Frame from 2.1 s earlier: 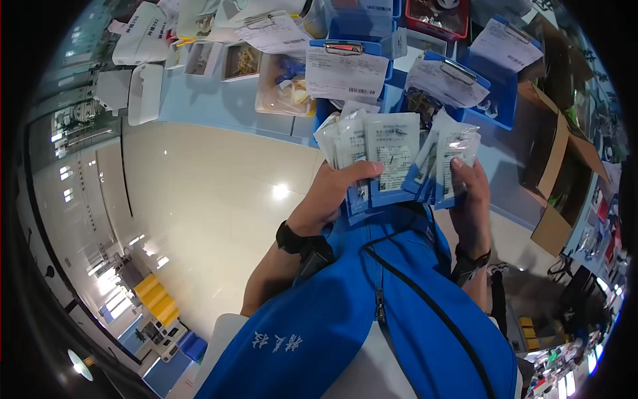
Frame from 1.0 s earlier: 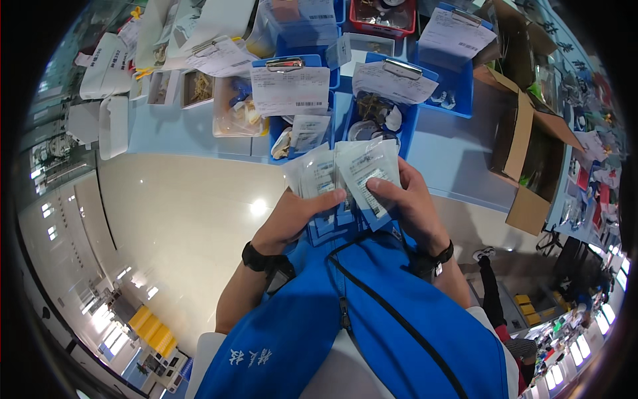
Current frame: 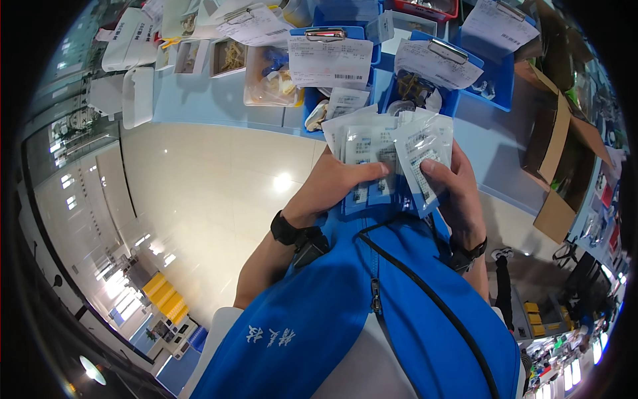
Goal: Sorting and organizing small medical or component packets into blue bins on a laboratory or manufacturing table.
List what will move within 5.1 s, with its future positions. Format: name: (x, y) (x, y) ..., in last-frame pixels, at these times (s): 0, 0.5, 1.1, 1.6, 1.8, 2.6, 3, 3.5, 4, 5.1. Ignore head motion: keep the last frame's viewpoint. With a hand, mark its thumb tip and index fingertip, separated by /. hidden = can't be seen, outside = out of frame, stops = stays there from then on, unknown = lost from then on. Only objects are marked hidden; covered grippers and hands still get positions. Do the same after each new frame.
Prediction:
stack of white and blue packets: (365, 158) (358, 158) (364, 180) (350, 162) (344, 153) (217, 81) (332, 128) (372, 145) (379, 152) (377, 148)
stack of white and blue packets: (424, 160) (430, 160) (421, 168) (427, 154) (431, 153) (415, 152) (430, 140) (449, 155) (431, 163) (443, 153)
left hand: (390, 168)/(387, 137) (381, 171)/(384, 139) (371, 191)/(379, 167) (358, 166)/(374, 140) (348, 154)/(358, 124) (247, 79)/(241, 80) (329, 137)/(362, 101) (373, 157)/(383, 130) (399, 168)/(394, 136) (380, 147)/(389, 136)
right hand: (430, 162)/(426, 132) (447, 161)/(432, 137) (425, 172)/(416, 155) (441, 153)/(422, 140) (450, 149)/(432, 138) (426, 149)/(415, 137) (454, 135)/(428, 121) (467, 155)/(438, 135) (439, 163)/(423, 150) (456, 152)/(437, 138)

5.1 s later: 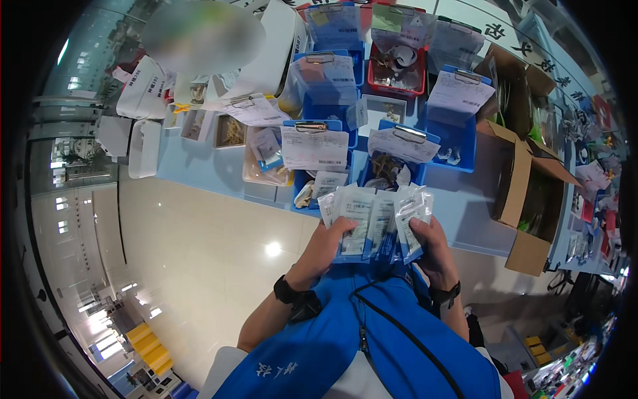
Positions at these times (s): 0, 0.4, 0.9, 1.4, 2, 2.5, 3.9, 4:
stack of white and blue packets: (353, 221) (354, 215) (348, 214) (347, 214) (353, 211) (354, 212) (401, 185) (402, 183)
stack of white and blue packets: (409, 221) (412, 221) (416, 220) (417, 220) (413, 222) (415, 221) (451, 229) (452, 229)
left hand: (354, 221)/(364, 211) (355, 217)/(364, 206) (357, 218)/(366, 204) (369, 216)/(372, 203) (366, 215)/(371, 203) (352, 209)/(365, 205) (408, 202)/(410, 186) (409, 200)/(411, 185)
right hand: (417, 219)/(404, 209) (423, 221)/(409, 210) (427, 220)/(414, 207) (427, 218)/(414, 206) (423, 219)/(410, 205) (426, 219)/(413, 205) (468, 227)/(457, 212) (470, 228)/(458, 214)

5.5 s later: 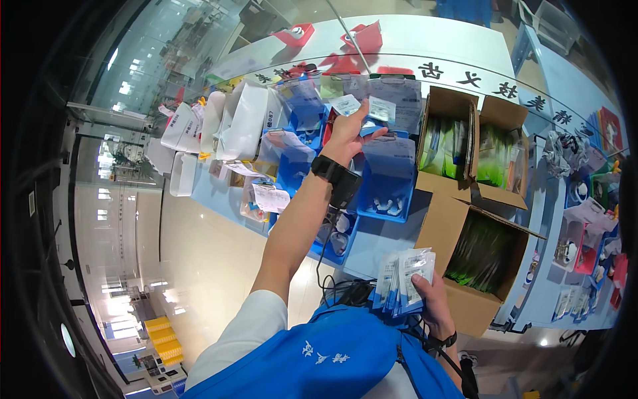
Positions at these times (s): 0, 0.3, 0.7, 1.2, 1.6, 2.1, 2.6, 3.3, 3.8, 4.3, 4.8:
stack of white and blue packets: (361, 108) (339, 147) (322, 228) (271, 239) (266, 242) (264, 230) (263, 231) (269, 237) (280, 245) (271, 240) (275, 238)
stack of white and blue packets: (404, 281) (401, 278) (380, 268) (309, 261) (289, 259) (296, 265) (291, 256) (296, 258) (301, 268) (304, 270) (298, 268)
left hand: (369, 101)/(373, 106) (342, 139)/(357, 140) (327, 235)/(341, 229) (269, 251)/(283, 249) (263, 255)/(276, 253) (262, 246)/(270, 233) (263, 249)/(275, 235) (268, 256)/(283, 246) (281, 261)/(295, 251) (268, 253)/(284, 245) (274, 255)/(290, 247)
right hand: (419, 276)/(415, 264) (415, 271)/(411, 260) (393, 264)/(394, 250) (311, 259)/(324, 245) (289, 261)/(302, 247) (295, 264)/(309, 251) (292, 255)/(303, 243) (297, 256)/(305, 247) (301, 267)/(308, 262) (304, 272)/(314, 260) (299, 267)/(308, 261)

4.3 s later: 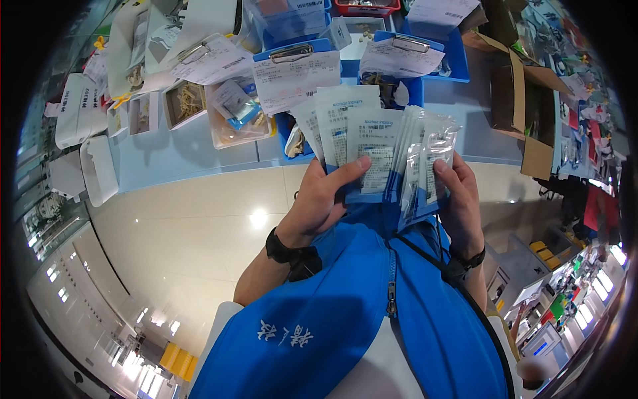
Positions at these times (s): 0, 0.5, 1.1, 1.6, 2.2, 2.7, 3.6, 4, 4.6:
stack of white and blue packets: (426, 165) (412, 167) (432, 159) (419, 168) (414, 181) (426, 179) (426, 157) stops
left hand: (368, 161)/(374, 140) (373, 162)/(375, 143) (365, 153)/(370, 132) (378, 165)/(380, 138) (381, 157)/(378, 134) (362, 155)/(359, 132) (386, 162)/(379, 132) (383, 162)/(377, 133) (393, 164)/(389, 136)
right hand: (443, 164)/(428, 146) (426, 161)/(415, 152) (449, 157)/(435, 145) (438, 163)/(426, 151) (432, 176)/(423, 160) (438, 182)/(430, 165) (447, 155)/(436, 139) (437, 160)/(427, 148) (443, 155)/(438, 145)

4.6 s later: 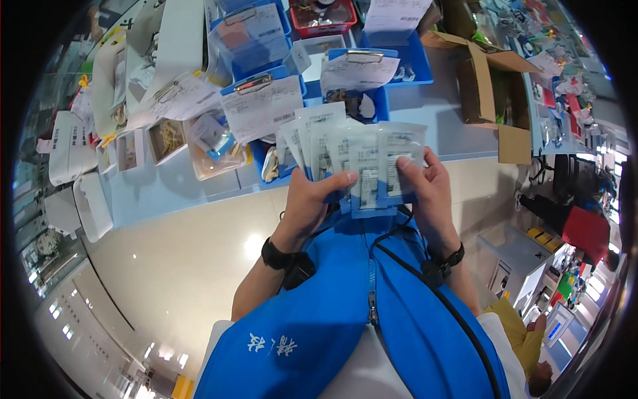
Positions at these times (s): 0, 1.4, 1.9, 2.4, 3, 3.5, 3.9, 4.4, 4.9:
stack of white and blue packets: (321, 148) (322, 146) (383, 200) (474, 216) (547, 220) (573, 174) (567, 127) (575, 122) (576, 124)
stack of white and blue packets: (389, 165) (380, 165) (392, 202) (475, 218) (547, 221) (573, 175) (567, 127) (575, 122) (576, 124)
left hand: (358, 174)/(353, 149) (359, 177)/(354, 151) (391, 231)/(399, 199) (467, 225)/(460, 211) (549, 228)/(539, 219) (577, 179)/(573, 175) (570, 127)/(562, 121) (576, 128)/(568, 114) (556, 127)/(548, 121)
right hand: (407, 158)/(403, 150) (393, 166)/(391, 152) (406, 213)/(404, 178) (480, 225)/(483, 193) (547, 225)/(546, 213) (572, 176)/(569, 171) (581, 150)/(577, 146) (583, 153)/(579, 150) (560, 119)/(556, 118)

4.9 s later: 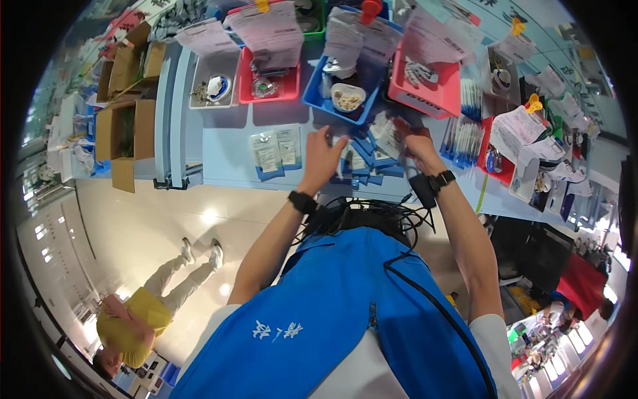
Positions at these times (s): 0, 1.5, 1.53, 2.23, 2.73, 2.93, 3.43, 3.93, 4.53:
small bundle of clear and blue packets: (387, 135) (355, 195) (354, 194) (332, 205) (298, 201) (284, 188) (282, 158) (319, 160) (295, 200)
single white and blue packet: hidden (394, 139) (394, 139) (394, 139) (397, 153) (419, 156) (389, 147) (419, 155) (373, 145)
single white and blue packet: hidden hidden hidden hidden (383, 151) (383, 151) (381, 153) (400, 152) (372, 149)
left hand: (346, 140)/(331, 131) (362, 218)/(377, 195) (363, 218)/(378, 194) (352, 197)/(364, 183) (319, 192)/(325, 170) (295, 170)/(305, 149) (308, 160)/(307, 140) (347, 162)/(347, 142) (319, 202)/(335, 165)
right hand: (398, 127)/(398, 127) (370, 197)/(362, 169) (374, 193)/(365, 161) (388, 207)/(371, 203) (399, 154)/(417, 143) (420, 152)/(420, 154) (389, 144)/(399, 142) (419, 156)/(426, 147) (366, 150)/(387, 141)

